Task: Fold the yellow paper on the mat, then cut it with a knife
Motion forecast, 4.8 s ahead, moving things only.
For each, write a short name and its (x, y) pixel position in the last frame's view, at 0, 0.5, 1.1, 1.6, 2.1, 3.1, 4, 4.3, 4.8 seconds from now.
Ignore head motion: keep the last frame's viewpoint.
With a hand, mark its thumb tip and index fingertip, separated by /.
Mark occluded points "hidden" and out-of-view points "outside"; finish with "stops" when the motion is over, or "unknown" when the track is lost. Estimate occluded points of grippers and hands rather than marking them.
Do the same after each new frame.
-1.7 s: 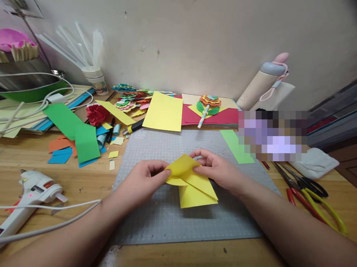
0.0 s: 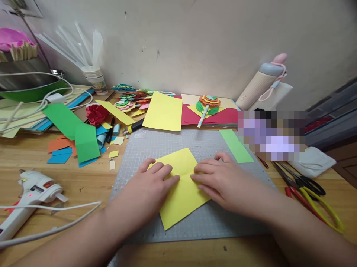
creased yellow paper square: (180, 182) (181, 183) (185, 180) (180, 182) (181, 170) (183, 170) (181, 180) (181, 179) (190, 181)
left hand: (169, 185)/(180, 181) (173, 191)/(179, 187) (176, 212)/(179, 191) (164, 200)/(176, 194) (176, 178)/(174, 186) (174, 172)/(164, 181) (172, 187)/(177, 179) (180, 190)/(179, 183) (196, 217)/(194, 192)
right hand: (200, 185)/(192, 186) (195, 210)/(184, 183) (204, 201)/(191, 200) (195, 200)/(182, 191) (190, 182)/(185, 174) (186, 205)/(177, 188) (205, 194)/(200, 199) (202, 184)/(204, 193) (203, 160)/(201, 156)

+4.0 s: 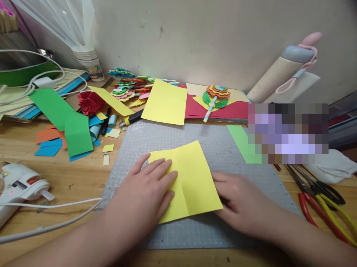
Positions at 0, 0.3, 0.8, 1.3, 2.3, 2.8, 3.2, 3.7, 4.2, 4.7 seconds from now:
creased yellow paper square: (182, 181) (182, 180) (191, 183) (192, 183) (192, 183) (192, 184) (190, 185) (187, 184) (187, 182) (185, 186)
left hand: (171, 189)/(177, 179) (180, 193)/(179, 184) (198, 225)/(196, 195) (203, 217)/(195, 183) (203, 216)/(195, 183) (202, 214)/(193, 186) (202, 216)/(194, 187) (193, 204)/(190, 186) (178, 194)/(176, 191) (173, 197)/(180, 190)
right hand: (208, 198)/(202, 204) (206, 188)/(208, 197) (208, 160)/(206, 155) (205, 175)/(198, 176) (211, 180)/(191, 162) (213, 186)/(191, 169) (213, 187)/(191, 170) (209, 196)/(191, 177) (207, 195)/(196, 182) (207, 195)/(196, 186)

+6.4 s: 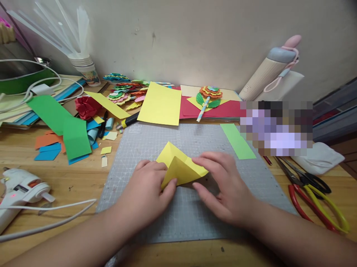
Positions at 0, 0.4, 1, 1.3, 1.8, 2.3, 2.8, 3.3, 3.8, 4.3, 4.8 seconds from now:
creased yellow paper square: (177, 167) (179, 167) (177, 166) (178, 167) (176, 168) (177, 170) (178, 178) (178, 176) (182, 168) stops
left hand: (174, 179)/(171, 191) (175, 177)/(167, 187) (169, 179)/(159, 186) (169, 178)/(159, 184) (151, 182)/(152, 182) (167, 195)/(172, 197) (159, 195)/(167, 200) (165, 195)/(176, 194) (175, 177)/(166, 182) (174, 176)/(167, 179) (172, 172)/(169, 175)
right hand: (198, 187)/(190, 168) (186, 206)/(177, 187) (187, 207)/(176, 189) (187, 207)/(175, 189) (191, 201)/(178, 188) (199, 188)/(187, 187) (200, 184)/(191, 186) (197, 190)/(186, 186) (188, 211)/(179, 190) (193, 207)/(177, 185) (199, 209)/(176, 185)

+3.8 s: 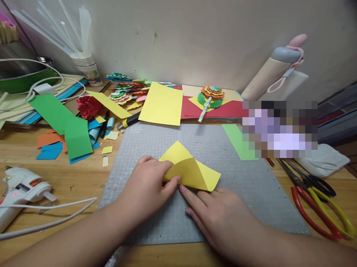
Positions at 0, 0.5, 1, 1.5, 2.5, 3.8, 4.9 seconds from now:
creased yellow paper square: (184, 168) (182, 167) (182, 166) (182, 167) (180, 179) (182, 187) (181, 170)
left hand: (176, 177)/(168, 183) (175, 176)/(169, 180) (174, 173)/(171, 175) (173, 182)/(168, 169) (151, 197)/(170, 201) (170, 210)/(178, 207) (176, 180)/(172, 175)
right hand: (189, 213)/(180, 191) (194, 208)/(178, 186) (200, 210)/(178, 186) (197, 199)/(180, 186) (205, 192)/(194, 193) (200, 202)/(190, 199) (192, 215)/(181, 192)

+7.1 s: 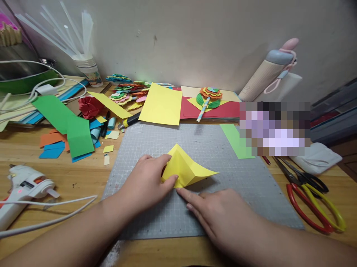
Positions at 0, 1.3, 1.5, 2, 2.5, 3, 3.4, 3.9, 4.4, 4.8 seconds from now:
creased yellow paper square: (180, 169) (174, 167) (176, 170) (178, 170) (179, 180) (179, 175) (168, 156) (184, 195) (180, 193) (186, 178)
left hand: (173, 175)/(172, 166) (161, 186)/(166, 188) (166, 198)/(172, 194) (160, 179)/(170, 181) (164, 198)/(176, 193) (160, 189)/(174, 189) (170, 169)/(171, 160) (175, 169)/(172, 152) (178, 192)/(182, 168) (181, 194)/(177, 151)
right hand: (192, 207)/(179, 191) (195, 207)/(199, 212) (199, 191)/(192, 187) (203, 181)/(200, 185) (196, 192)/(184, 188) (203, 182)/(188, 170) (212, 157)/(219, 133) (200, 172)/(194, 153) (195, 172)/(188, 160) (205, 162)/(203, 149)

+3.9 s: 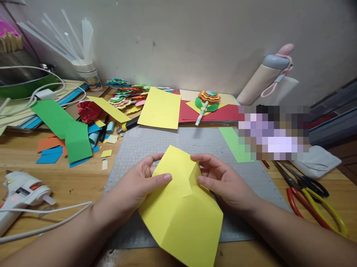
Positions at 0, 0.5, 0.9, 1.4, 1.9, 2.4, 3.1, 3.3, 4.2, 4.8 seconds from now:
creased yellow paper square: (183, 202) (179, 199) (184, 183) (183, 189) (180, 187) (188, 200) (182, 197) (182, 195) (180, 199) (171, 198)
left hand: (173, 175)/(171, 156) (176, 198)/(181, 173) (180, 201)/(176, 156) (181, 201)/(181, 161) (174, 193)/(176, 166) (179, 208)/(185, 173) (184, 218)/(190, 171) (181, 206)/(185, 169) (183, 210)/(188, 175) (168, 172)/(169, 159)
right hand: (199, 177)/(193, 157) (194, 178)/(187, 164) (204, 167)/(202, 154) (198, 176)/(192, 164) (200, 179)/(196, 152) (210, 194)/(190, 149) (191, 183)/(197, 144) (194, 181)/(201, 149) (188, 206)/(189, 163) (195, 201)/(182, 187)

